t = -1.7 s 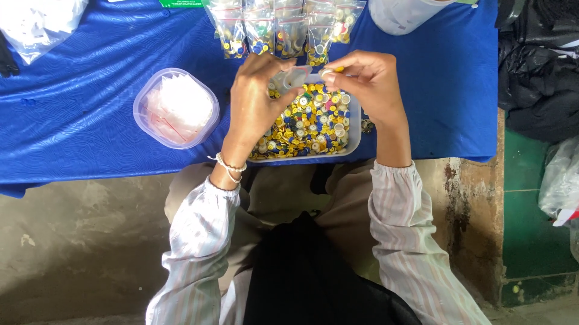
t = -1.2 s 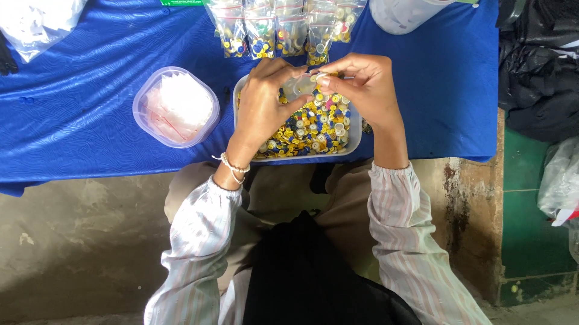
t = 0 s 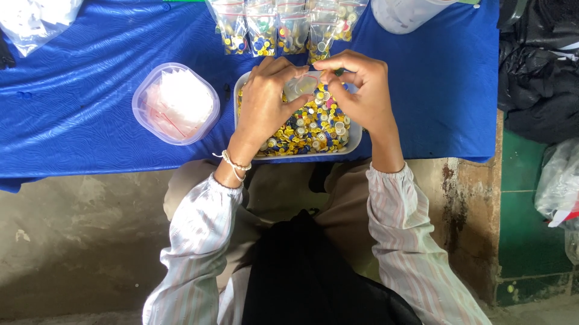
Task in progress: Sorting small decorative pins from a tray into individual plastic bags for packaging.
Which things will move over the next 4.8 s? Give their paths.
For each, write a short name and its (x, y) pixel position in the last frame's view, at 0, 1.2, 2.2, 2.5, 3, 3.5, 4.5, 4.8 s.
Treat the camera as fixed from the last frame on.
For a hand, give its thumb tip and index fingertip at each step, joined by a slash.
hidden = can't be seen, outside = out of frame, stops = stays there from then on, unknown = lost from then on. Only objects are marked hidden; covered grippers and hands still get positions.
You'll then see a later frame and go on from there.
small clear zip bag: (301, 85) (291, 71) (292, 72) (294, 80) (301, 86) (301, 87) (292, 77) (292, 76)
pinch of white pins: hidden hidden (309, 95) (330, 70) (318, 79) hidden hidden hidden
left hand: (311, 97)/(304, 72) (302, 80)/(293, 53) (301, 80)/(294, 55) (303, 90)/(298, 64) (310, 96)/(306, 72) (310, 97)/(305, 74) (302, 88)/(294, 58) (301, 87)/(294, 56)
right hand: (326, 72)/(314, 63) (325, 82)/(318, 84) (305, 100)/(302, 95) (327, 70)/(332, 64) (317, 76)/(317, 70) (314, 73)/(318, 67) (284, 117)/(282, 95) (292, 114)/(299, 114)

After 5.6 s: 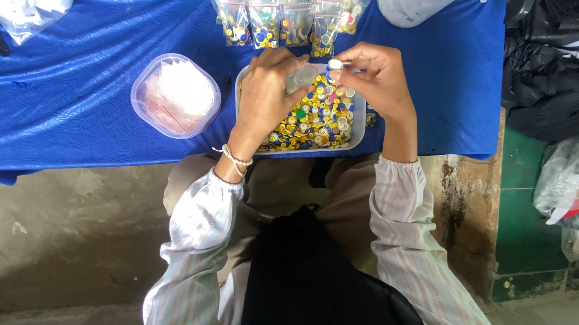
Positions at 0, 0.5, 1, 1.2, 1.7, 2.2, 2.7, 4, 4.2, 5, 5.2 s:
small clear zip bag: (301, 79) (304, 81) (305, 81) (305, 81) (304, 81) (304, 82) (307, 81) (304, 80) (305, 80) (302, 63) (318, 51)
pinch of blue and white pins: (334, 68) (325, 66) (326, 70) (326, 68) (320, 75) (319, 77) (335, 61) hidden hidden hidden hidden
left hand: (311, 87)/(305, 60) (315, 89)/(311, 65) (313, 90)/(310, 63) (314, 91)/(311, 64) (316, 90)/(312, 66) (316, 91)/(312, 65) (316, 91)/(313, 66) (316, 91)/(312, 69) (316, 91)/(312, 68) (309, 61)/(298, 53) (309, 64)/(298, 25)
right hand: (329, 73)/(332, 65) (321, 74)/(324, 66) (322, 73)/(325, 65) (322, 69)/(328, 60) (317, 72)/(323, 61) (317, 71)/(324, 61) (319, 67)/(326, 57) (315, 79)/(318, 68) (317, 71)/(318, 61) (300, 101)/(303, 70) (308, 73)/(305, 58)

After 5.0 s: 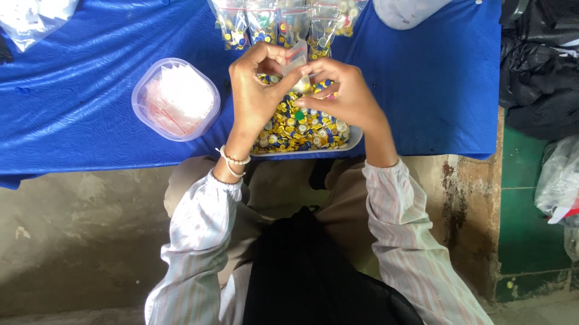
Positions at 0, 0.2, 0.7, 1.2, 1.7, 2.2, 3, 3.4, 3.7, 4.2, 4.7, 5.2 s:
small clear zip bag: (298, 67) (313, 55) (313, 72) (332, 54) (346, 25) (346, 23) (352, 24) stops
small clear zip bag: hidden hidden hidden hidden hidden hidden hidden (240, 42) (301, 63) (308, 75) (310, 57) (317, 65)
left hand: (304, 65)/(293, 57) (304, 67)/(293, 30) (318, 77)/(318, 73) (297, 66)/(303, 43) (264, 42)/(263, 25) (218, 32)/(219, 11) (178, 84)/(176, 83) (214, 46)/(205, 48) (276, 65)/(268, 69) (277, 66)/(279, 53) (279, 73)/(284, 44) (293, 81)/(298, 48)
right hand: (296, 104)/(300, 74) (304, 77)/(301, 62) (317, 67)/(318, 63) (358, 38)/(347, 42) (365, 13)/(360, 13) (353, 20)/(368, 19) (359, 63)/(371, 49) (350, 67)/(358, 53) (318, 86)/(313, 78) (322, 83)/(325, 92) (346, 72)/(342, 69) (341, 77)/(333, 74)

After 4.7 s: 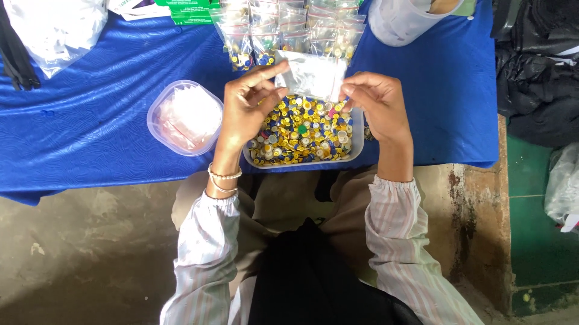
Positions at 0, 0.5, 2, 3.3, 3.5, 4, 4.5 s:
small clear zip bag: (310, 76) (317, 83) (312, 92) (316, 98) (310, 95) (291, 95) (288, 93)
left hand: (282, 91)/(286, 65) (295, 97)/(298, 68) (307, 105)/(304, 108) (323, 112)/(323, 89) (318, 105)/(314, 83) (314, 105)/(292, 71) (306, 104)/(291, 70)
right hand: (344, 88)/(340, 86) (340, 92)/(332, 90) (319, 103)/(325, 98) (311, 106)/(319, 97) (315, 98)/(319, 90) (290, 138)/(309, 138) (296, 126)/(311, 132)

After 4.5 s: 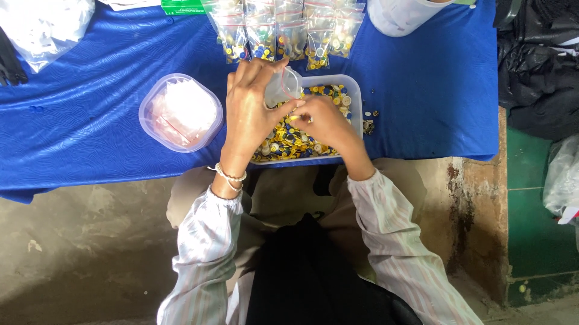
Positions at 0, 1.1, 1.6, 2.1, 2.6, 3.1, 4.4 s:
small clear zip bag: (282, 87) (297, 98) (296, 98) (288, 88) (286, 87) (285, 87) (300, 102)
pinch of yellow pins: hidden hidden hidden hidden hidden (292, 125) (314, 101)
left hand: (301, 98)/(285, 62) (304, 118)/(304, 82) (307, 115)/(301, 86) (309, 97)/(287, 82) (306, 95)/(286, 74) (305, 96)/(288, 68) (305, 117)/(305, 89)
right hand: (292, 120)/(308, 126) (312, 98)/(316, 87) (321, 84)/(318, 78) (304, 135)/(320, 128) (292, 144)/(305, 133) (294, 128)/(293, 131) (318, 106)/(312, 92)

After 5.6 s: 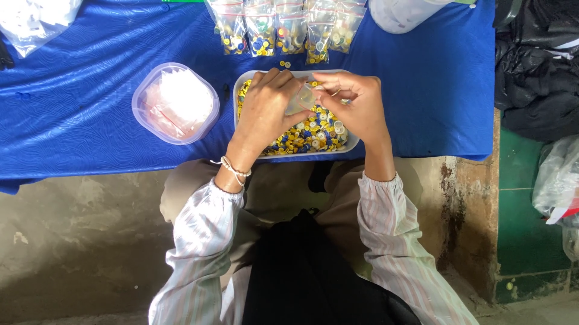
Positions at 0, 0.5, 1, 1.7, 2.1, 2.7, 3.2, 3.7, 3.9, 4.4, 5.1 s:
small clear zip bag: (301, 97) (301, 94) (291, 84) (290, 84) (303, 99) (302, 98) (302, 99) (302, 101) (303, 101) (283, 75) (286, 78)
pinch of blue and yellow pins: hidden hidden hidden (302, 115) (320, 95) (319, 95) (318, 97) hidden hidden hidden hidden
left hand: (307, 113)/(305, 86) (307, 109)/(300, 84) (310, 94)/(289, 68) (302, 94)/(290, 65) (304, 118)/(307, 87) (304, 116)/(306, 86) (305, 117)/(307, 87) (306, 115)/(305, 90) (306, 116)/(306, 88) (299, 87)/(279, 58) (302, 89)/(282, 60)
right hand: (320, 94)/(313, 72) (329, 80)/(321, 73) (272, 138)/(280, 132) (300, 118)/(298, 119) (325, 101)/(321, 89) (321, 101)/(317, 88) (317, 104)/(317, 91) (312, 96)/(312, 88) (312, 95)/(312, 88) (311, 106)/(306, 111) (290, 122)/(290, 117)

